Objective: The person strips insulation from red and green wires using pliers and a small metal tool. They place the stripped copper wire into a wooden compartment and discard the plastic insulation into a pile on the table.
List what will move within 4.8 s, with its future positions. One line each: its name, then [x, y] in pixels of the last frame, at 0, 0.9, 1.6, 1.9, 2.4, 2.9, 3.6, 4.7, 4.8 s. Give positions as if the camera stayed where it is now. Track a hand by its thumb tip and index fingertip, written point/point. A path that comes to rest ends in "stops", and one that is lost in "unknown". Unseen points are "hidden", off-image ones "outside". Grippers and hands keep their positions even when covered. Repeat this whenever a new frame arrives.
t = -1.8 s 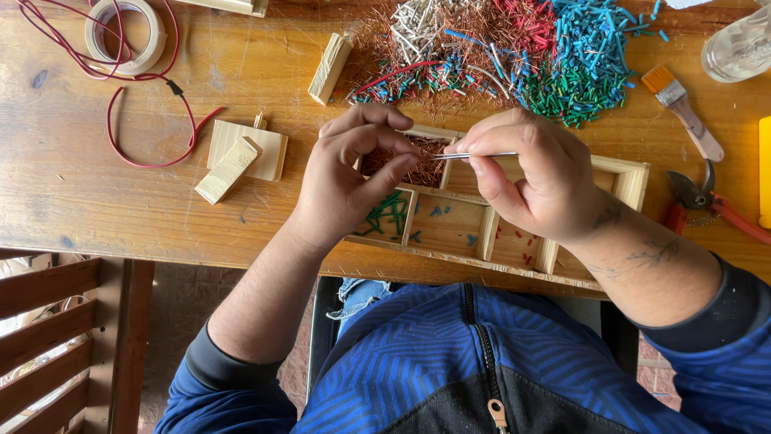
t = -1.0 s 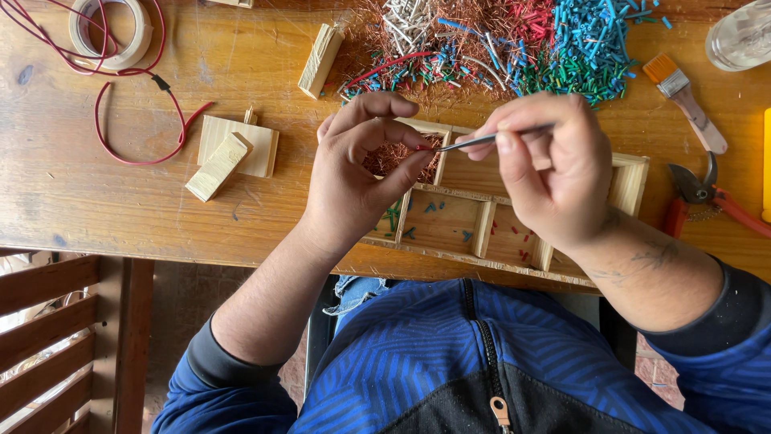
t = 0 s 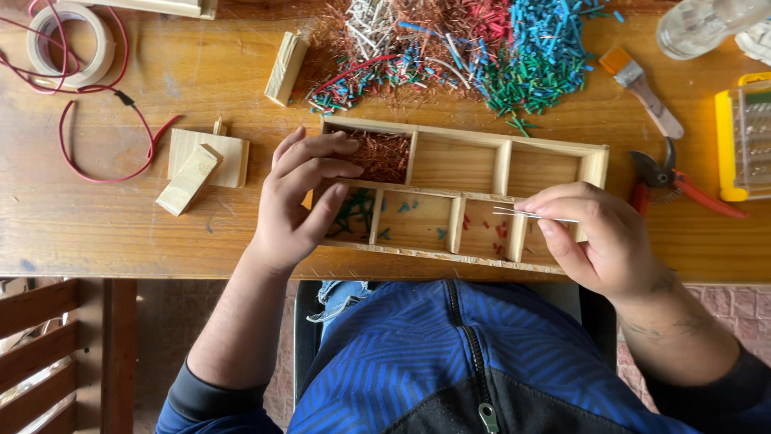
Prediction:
metal tweezers: [534, 215] [675, 125] [647, 50] [635, 67] [725, 9] [705, 174] [734, 145] [623, 74] [617, 73]
orange-handled cutting pliers: [665, 181] [665, 181] [665, 181] [665, 181] [665, 181] [665, 181] [689, 136] [704, 105] [704, 105]
left hand: [343, 183]/[358, 176] [316, 121]/[336, 119] [318, 106]/[347, 132] [315, 108]/[344, 129] [327, 107]/[351, 122] [330, 108]/[356, 121] stops
right hand: [547, 222]/[542, 215] [714, 116]/[711, 115] [642, 54]/[643, 41] [637, 64]/[628, 68] [720, 13]/[722, 7] [647, 171]/[699, 141] [643, 164]/[721, 121] [609, 67]/[602, 63] [607, 67]/[598, 65]

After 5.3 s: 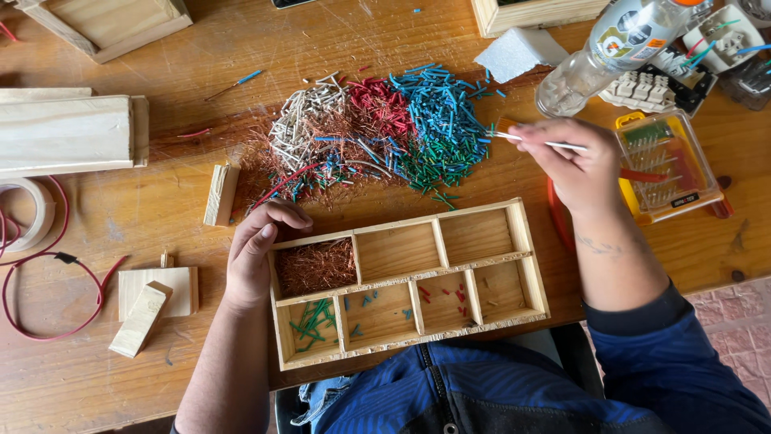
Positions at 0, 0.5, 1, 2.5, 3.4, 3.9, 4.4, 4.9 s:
metal tweezers: [540, 142] [552, 254] [503, 330] [489, 157] [490, 163] [481, 164] [472, 175] [503, 222]
long green wire piece: [490, 133] [480, 237] [443, 318] hidden hidden hidden hidden hidden
short green wire piece: hidden hidden hidden hidden hidden hidden [432, 167] [458, 220]
right hand: [517, 141]/[517, 140] [530, 253]/[538, 254] [504, 340]/[506, 339] [480, 162]/[484, 153] [479, 159]/[488, 161] [466, 161]/[474, 158] [464, 173]/[471, 177] [508, 226]/[530, 228]

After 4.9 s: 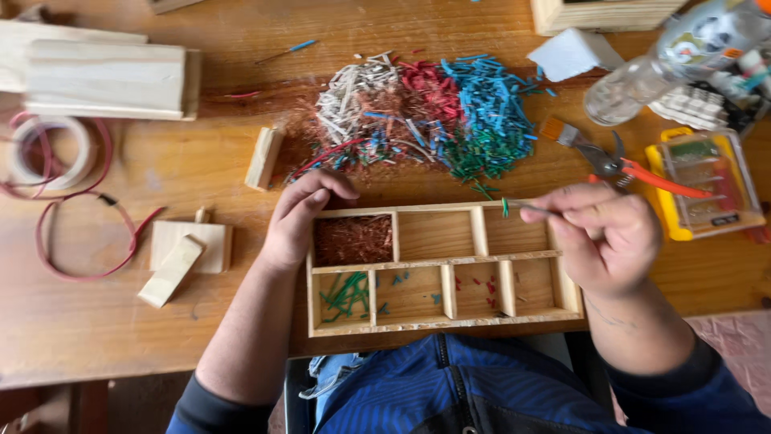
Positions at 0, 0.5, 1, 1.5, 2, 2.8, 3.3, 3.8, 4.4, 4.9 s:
metal tweezers: [552, 215] [389, 299] [464, 217] [526, 148] [505, 160] [501, 164] hidden hidden [507, 169] [494, 170]
short green wire piece: [505, 207] [349, 294] hidden hidden hidden hidden hidden hidden hidden hidden
short green wire piece: hidden hidden hidden hidden hidden [469, 148] [378, 280] hidden hidden hidden
right hand: [556, 218]/[580, 223] [408, 313]/[397, 302] [489, 219]/[475, 191] [530, 156]/[526, 139] [510, 164]/[513, 164] [507, 162]/[505, 164] [421, 283]/[429, 281] [488, 205]/[492, 203] [509, 174]/[511, 175] [497, 170]/[501, 175]

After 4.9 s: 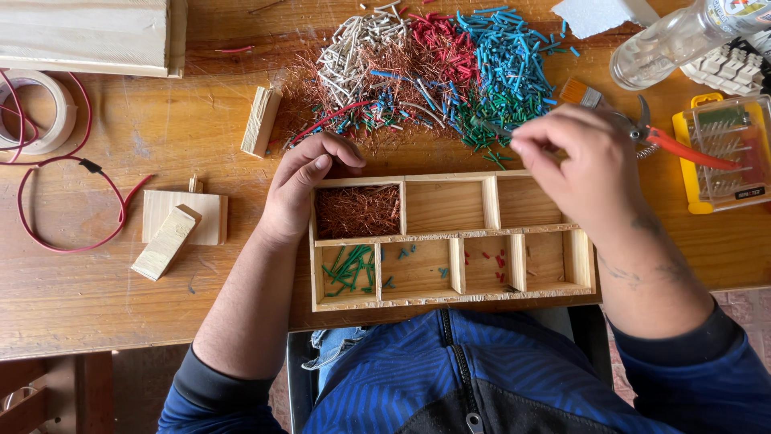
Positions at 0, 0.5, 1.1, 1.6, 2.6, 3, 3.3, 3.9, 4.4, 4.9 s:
metal tweezers: [511, 136] [402, 279] [531, 133] [524, 132] [394, 276] [532, 150] [526, 139] [514, 135] [527, 154] [443, 272]
short green wire piece: [477, 122] [361, 287] hidden hidden hidden hidden hidden hidden hidden hidden
short green wire piece: hidden hidden hidden [489, 127] [353, 276] hidden hidden hidden hidden hidden
short green wire piece: hidden hidden hidden hidden hidden hidden hidden hidden [490, 148] [404, 281]
right hand: [515, 136]/[518, 142] [406, 279]/[406, 272] [544, 141]/[540, 141] [524, 131]/[523, 131] [404, 276]/[404, 270] [541, 151]/[535, 146] [530, 143]/[529, 143] [519, 139]/[513, 145] [529, 145]/[532, 150] [455, 273]/[455, 267]

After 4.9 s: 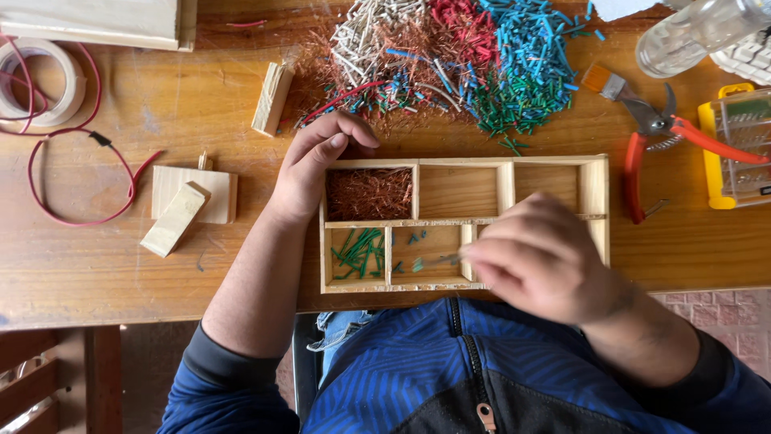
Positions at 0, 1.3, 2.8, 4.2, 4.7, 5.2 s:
metal tweezers: [458, 257] [533, 125] [545, 131] hidden [561, 90] [555, 86]
right hand: [470, 258]/[471, 252] [534, 123]/[531, 125] [557, 133]/[555, 130] [467, 205]/[468, 194] [573, 88]/[572, 87] [560, 80]/[561, 89]

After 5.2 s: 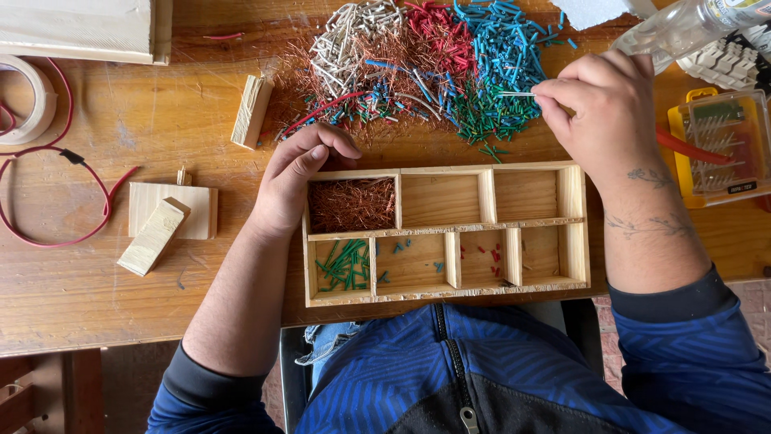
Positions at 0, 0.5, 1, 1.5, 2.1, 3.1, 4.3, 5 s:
metal tweezers: [532, 94] [530, 153] [477, 243] [503, 168] [525, 106] [532, 111] [399, 259] [543, 109]
short green wire piece: hidden [484, 148] [435, 255] hidden hidden hidden hidden hidden
right hand: [537, 88]/[538, 96] [525, 145]/[527, 144] [482, 243]/[477, 234] [510, 166]/[510, 160] [533, 95]/[532, 105] [544, 106]/[545, 106] [413, 256]/[409, 250] [543, 109]/[543, 106]

